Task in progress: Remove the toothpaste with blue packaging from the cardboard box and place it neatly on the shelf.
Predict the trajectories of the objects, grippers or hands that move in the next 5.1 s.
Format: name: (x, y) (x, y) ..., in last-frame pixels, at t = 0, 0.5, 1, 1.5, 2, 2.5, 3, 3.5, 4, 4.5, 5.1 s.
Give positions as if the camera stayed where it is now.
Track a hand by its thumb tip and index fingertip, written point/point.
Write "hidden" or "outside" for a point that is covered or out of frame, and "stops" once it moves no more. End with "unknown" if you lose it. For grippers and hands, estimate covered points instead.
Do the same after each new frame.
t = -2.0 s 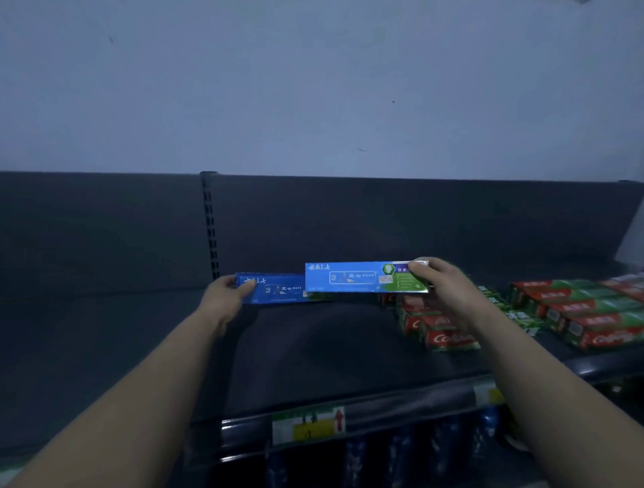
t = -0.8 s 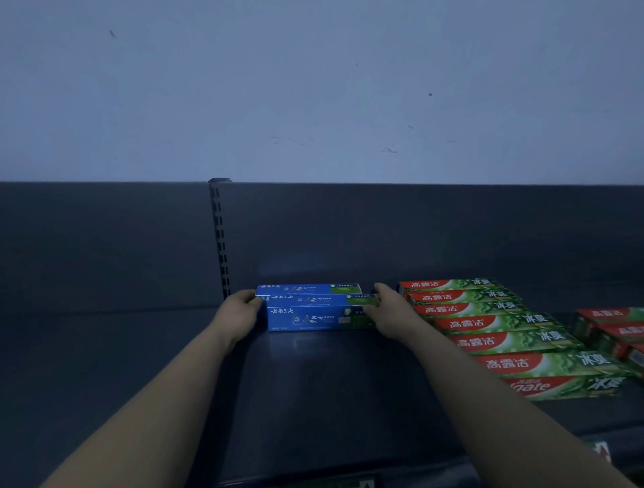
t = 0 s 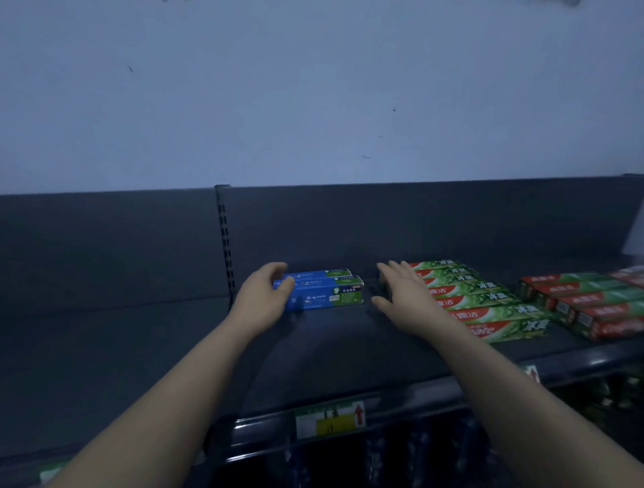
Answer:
left hand: (290, 277)/(285, 263) (454, 437)/(451, 393) unknown
right hand: (372, 293)/(380, 257) outside/(571, 427) unknown

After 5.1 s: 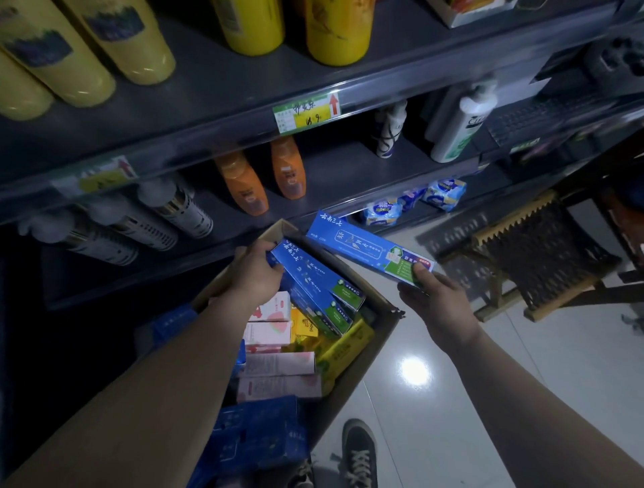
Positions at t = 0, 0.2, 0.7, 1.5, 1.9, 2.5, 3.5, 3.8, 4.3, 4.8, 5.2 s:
blue and green toothpaste box: (311, 289) (311, 291) (298, 294) outside hidden hidden hidden hidden hidden hidden hidden
left hand: (278, 264)/(272, 246) (286, 263)/(275, 246) (274, 267)/(259, 267) unknown

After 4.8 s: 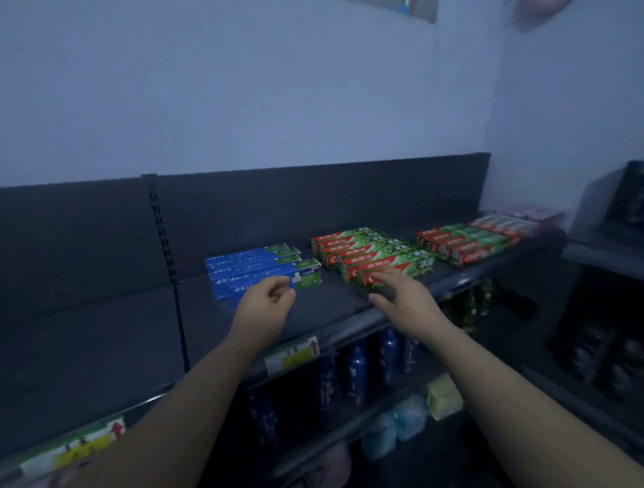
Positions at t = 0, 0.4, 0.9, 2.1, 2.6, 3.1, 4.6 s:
left hand: (292, 290)/(289, 278) (468, 402)/(462, 379) outside outside outside outside outside
right hand: (370, 295)/(370, 272) (597, 449)/(591, 412) outside outside outside outside outside

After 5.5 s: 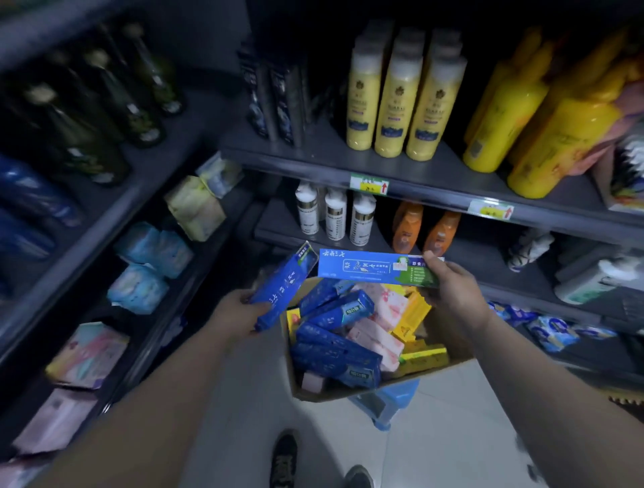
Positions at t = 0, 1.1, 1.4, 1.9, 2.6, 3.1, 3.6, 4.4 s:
blue and green toothpaste box: (377, 269) outside outside outside outside outside outside outside
blue toothpaste box: (285, 285) outside outside outside outside stops
right hand: (423, 251)/(421, 265) outside outside outside outside outside outside (408, 315)/(414, 296)

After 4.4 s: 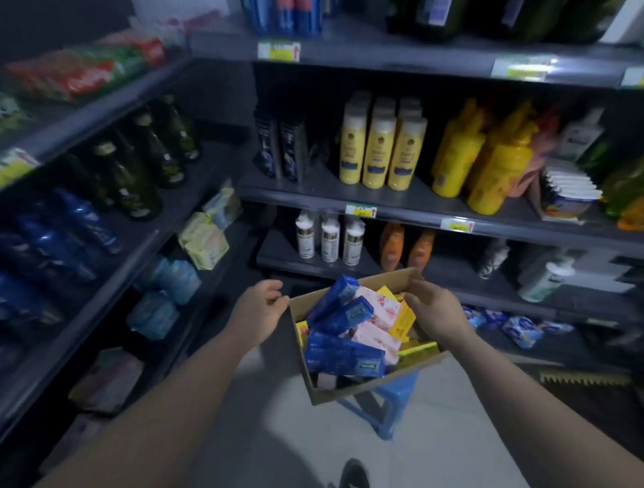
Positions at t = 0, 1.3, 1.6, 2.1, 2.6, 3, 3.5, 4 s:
shiny blue toothpaste box: (342, 318) (373, 295) (392, 299) (394, 305) (393, 280) (376, 229) (219, 221) outside
shiny blue toothpaste box: (333, 299) (336, 293) (339, 294) (338, 295) (327, 268) (281, 243) (103, 230) outside
left hand: (287, 300)/(279, 287) (314, 308)/(312, 301) (328, 311)/(326, 297) (331, 307)/(323, 299) (318, 259)/(313, 266) (285, 239)/(276, 243) (77, 258)/(88, 232) outside
right hand: (407, 294)/(408, 282) (397, 288)/(396, 284) (421, 295)/(423, 293) (426, 301)/(427, 299) (427, 270)/(424, 271) (407, 209)/(403, 212) (259, 163)/(256, 168) outside

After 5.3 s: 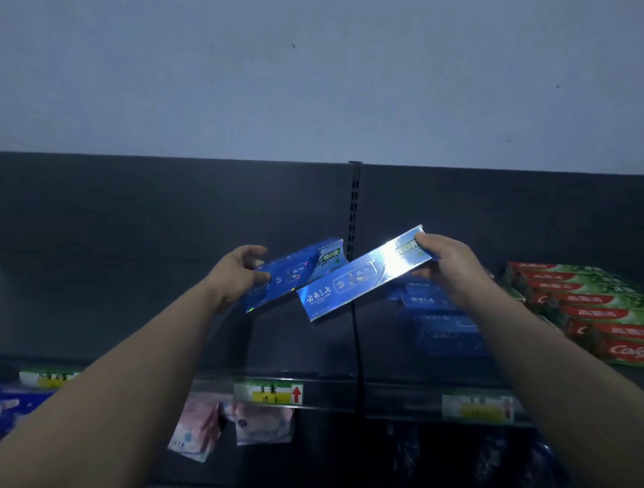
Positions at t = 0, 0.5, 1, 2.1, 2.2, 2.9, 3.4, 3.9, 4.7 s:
shiny blue toothpaste box: (365, 274) (330, 253) (304, 259) (289, 270) (289, 270) hidden hidden hidden hidden
shiny blue toothpaste box: (294, 274) (299, 261) (301, 254) (288, 254) (288, 254) hidden hidden hidden hidden
left hand: (267, 280)/(266, 256) (272, 264)/(276, 244) (266, 247)/(258, 238) (333, 240)/(337, 225) (371, 254)/(375, 237) unknown
right hand: (414, 237)/(405, 243) (386, 232)/(379, 237) (362, 263)/(356, 261) (398, 266)/(418, 238) (436, 288)/(457, 259) unknown

